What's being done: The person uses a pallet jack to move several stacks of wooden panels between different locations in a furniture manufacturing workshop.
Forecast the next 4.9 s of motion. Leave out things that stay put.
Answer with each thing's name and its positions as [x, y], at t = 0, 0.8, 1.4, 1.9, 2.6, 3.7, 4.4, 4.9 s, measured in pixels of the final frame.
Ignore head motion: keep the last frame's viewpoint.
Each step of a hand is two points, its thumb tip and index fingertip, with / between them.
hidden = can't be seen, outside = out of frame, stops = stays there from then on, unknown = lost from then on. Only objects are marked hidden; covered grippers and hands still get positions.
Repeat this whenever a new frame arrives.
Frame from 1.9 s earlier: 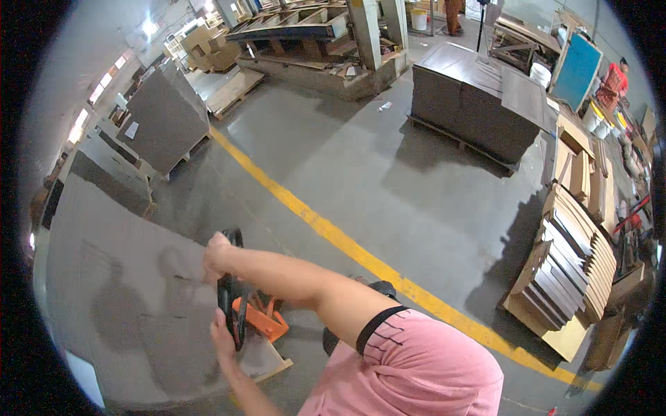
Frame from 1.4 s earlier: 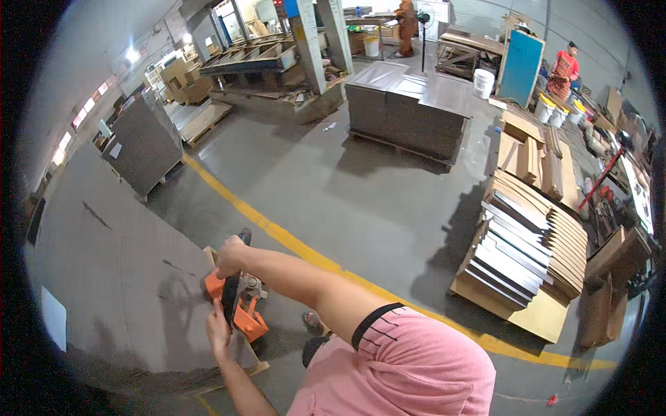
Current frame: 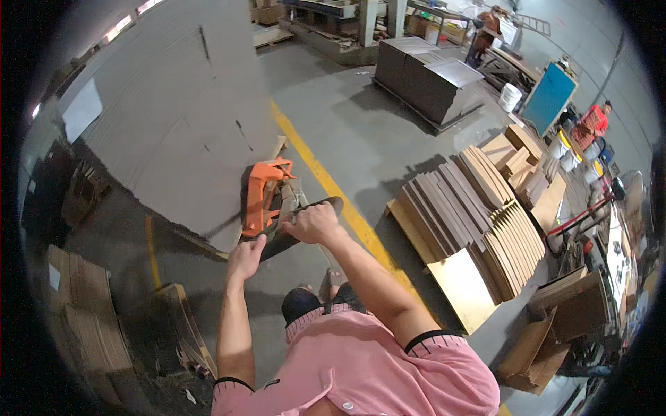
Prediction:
orange pallet jack: [263, 190] [277, 351] outside outside outside hidden hidden hidden
tall stack of grey panels on a pallet: [172, 130] [172, 292] outside outside hidden hidden hidden hidden
left hand: [263, 237]/[260, 250] [314, 389]/[308, 385] outside outside unknown
right hand: [284, 225]/[308, 229] [344, 386]/[362, 377] outside outside unknown

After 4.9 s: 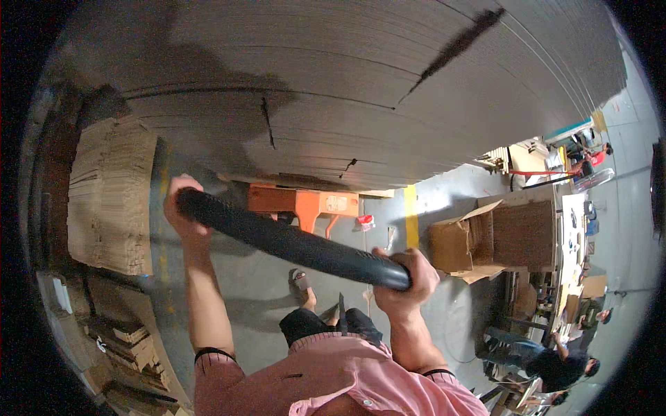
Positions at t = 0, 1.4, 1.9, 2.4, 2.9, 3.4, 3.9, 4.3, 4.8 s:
orange pallet jack: [305, 206] [347, 239] [350, 221] [365, 182] [336, 123] [289, 78] [294, 43] [322, 50] [347, 44]
tall stack of grey panels on a pallet: [333, 88] [376, 95] [367, 68] [387, 30] [343, 58] [321, 29] [310, 7] [327, 15] outside
left hand: [202, 230]/[195, 189] [164, 282]/[153, 277] [162, 194]/[152, 181] [153, 94]/[139, 86] [184, 9]/[170, 5] outside outside outside outside
right hand: [377, 253]/[393, 264] [391, 220]/[413, 235] [381, 147]/[400, 164] [351, 84]/[360, 78] [371, 8]/[380, 3] outside outside outside outside

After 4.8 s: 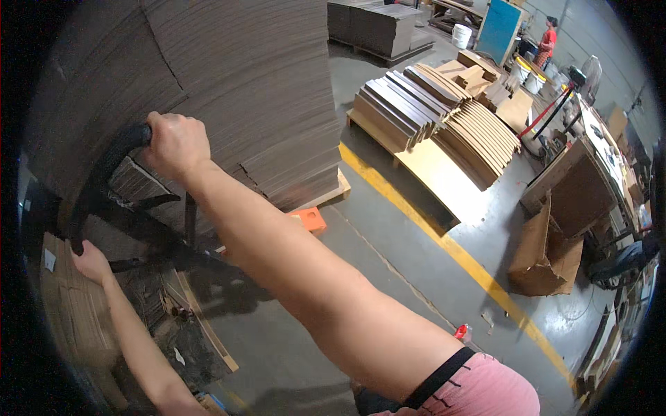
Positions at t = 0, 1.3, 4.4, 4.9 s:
orange pallet jack: [297, 224] [217, 130] [186, 61] [182, 54]
tall stack of grey panels on a pallet: [203, 94] [186, 47] [199, 19] [197, 11]
left hand: [82, 239]/[73, 240] [86, 148]/[77, 158] unknown
right hand: [153, 147]/[158, 132] [140, 87]/[143, 79] [167, 40]/[169, 36] [172, 34]/[175, 30]

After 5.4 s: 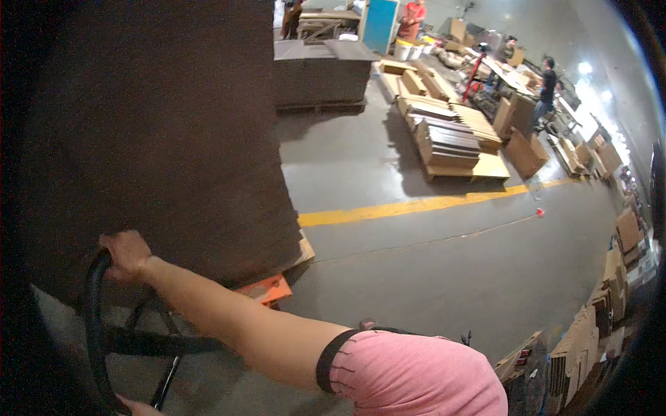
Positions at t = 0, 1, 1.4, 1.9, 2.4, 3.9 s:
orange pallet jack: [258, 295] [208, 277] [195, 275] [192, 279] [197, 277] [158, 355]
tall stack of grey panels on a pallet: [156, 146] [142, 157] [143, 151] [145, 151] [144, 148] [89, 271]
right hand: [114, 274]/[107, 247] [83, 258]/[80, 242] [83, 252]/[80, 239] [82, 253]/[81, 241] [92, 265]/[91, 253] [151, 360]/[152, 363]

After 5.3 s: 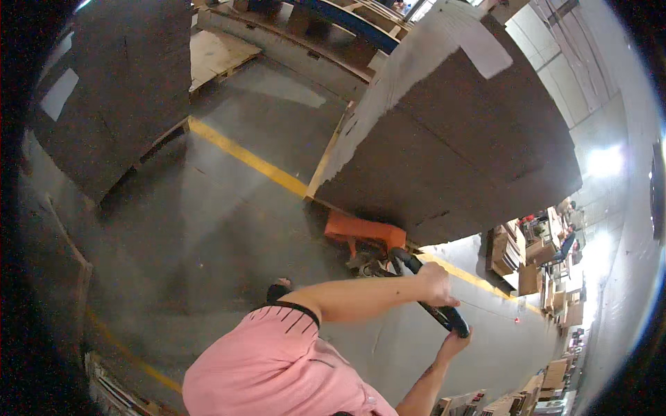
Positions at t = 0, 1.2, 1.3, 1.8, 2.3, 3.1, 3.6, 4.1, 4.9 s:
orange pallet jack: [364, 235] [367, 266] [370, 270] [294, 248] [288, 234] [356, 282] [394, 340] [448, 349] [424, 375]
tall stack of grey panels on a pallet: [453, 140] [442, 193] [444, 197] [393, 141] [379, 128] [434, 197] [493, 246] [419, 144] [419, 144]
left hand: [459, 306]/[433, 296] [313, 314]/[287, 297] [317, 315]/[292, 297] [318, 337]/[303, 326] [298, 345]/[283, 338] [307, 353]/[281, 329] [303, 351]/[283, 335] [401, 412]/[394, 397] [417, 410]/[395, 414]
right hand: [459, 326]/[461, 329] [323, 364]/[332, 356] [326, 372]/[334, 355] [306, 368]/[325, 350] [285, 370]/[302, 362] [300, 374]/[315, 370] [301, 381]/[316, 374] [413, 400]/[420, 392] [421, 410]/[422, 401]

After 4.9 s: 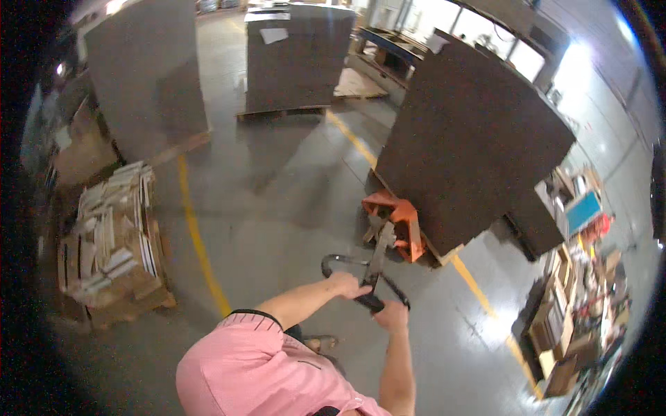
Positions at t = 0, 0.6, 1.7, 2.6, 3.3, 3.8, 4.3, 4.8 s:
orange pallet jack: [395, 223] [302, 264] outside hidden hidden hidden hidden outside
left hand: [372, 287]/[349, 291] [319, 308]/[304, 306] outside unknown
right hand: [376, 312]/[383, 306] [307, 348]/[331, 339] outside unknown

